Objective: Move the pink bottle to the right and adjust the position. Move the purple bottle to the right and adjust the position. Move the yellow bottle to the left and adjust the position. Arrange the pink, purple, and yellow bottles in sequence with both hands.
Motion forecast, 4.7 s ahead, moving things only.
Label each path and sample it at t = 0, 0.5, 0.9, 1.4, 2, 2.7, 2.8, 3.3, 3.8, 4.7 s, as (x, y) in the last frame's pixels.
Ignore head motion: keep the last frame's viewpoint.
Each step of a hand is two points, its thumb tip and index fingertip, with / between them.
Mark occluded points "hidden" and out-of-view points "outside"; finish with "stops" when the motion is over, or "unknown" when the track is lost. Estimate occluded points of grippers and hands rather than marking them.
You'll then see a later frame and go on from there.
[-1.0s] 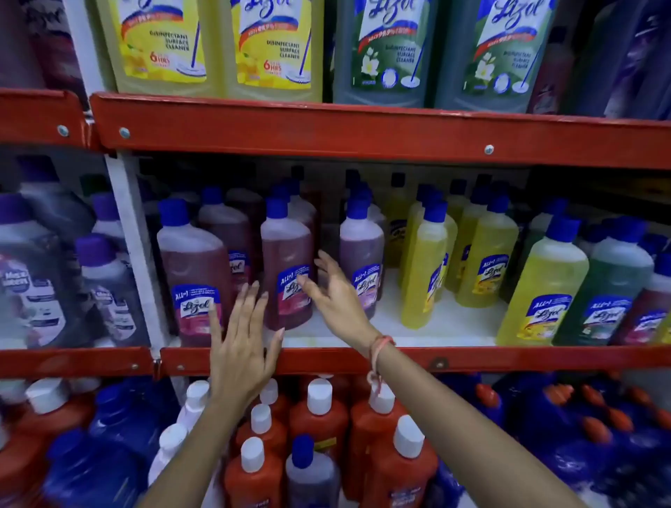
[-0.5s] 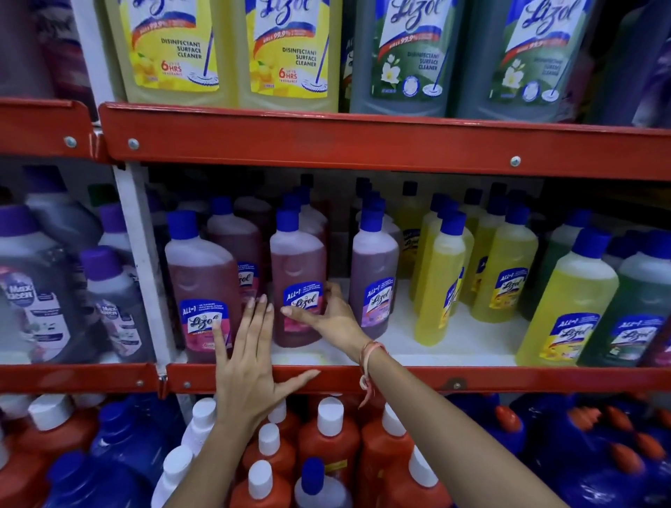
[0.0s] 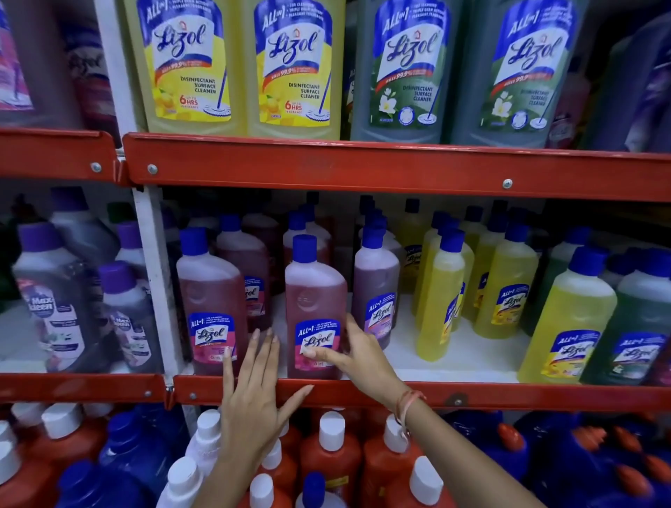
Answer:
purple Lizol bottle: (375, 289) (375, 289) (376, 295) (384, 311) stops
yellow Lizol bottle: (440, 297) (440, 297) (440, 297) (440, 297) (440, 297) (445, 300) (448, 302) (460, 317) stops
left hand: (308, 384)/(275, 341) (307, 384)/(275, 345) (306, 381)/(275, 346) (303, 381)/(275, 347) (302, 381)/(274, 346) (303, 380)/(273, 345) (303, 381)/(273, 345) (302, 382)/(273, 345) (298, 360)/(290, 330) (275, 349)/(279, 318)
right hand: (306, 350)/(326, 323) (367, 317)/(397, 292) (358, 326)/(380, 299) (376, 349)/(386, 324) (459, 305)/(461, 300) (439, 318)/(449, 297) (440, 323)/(451, 299) (452, 350)/(459, 328) (415, 346)/(410, 334) (330, 346)/(323, 330)

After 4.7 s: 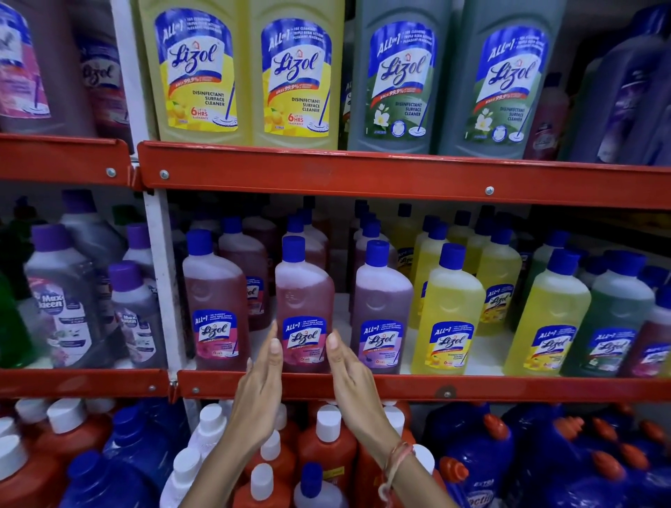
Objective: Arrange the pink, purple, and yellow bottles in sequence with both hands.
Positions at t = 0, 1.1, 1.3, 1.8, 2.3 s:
left hand: (276, 342)/(280, 314) (366, 340)/(360, 312) (369, 342)/(364, 313) (371, 340)/(365, 316) (446, 356)/(425, 328)
right hand: (328, 339)/(320, 326) (413, 343)/(411, 319) (414, 345)/(414, 320) (422, 346)/(410, 321) (491, 346)/(481, 327)

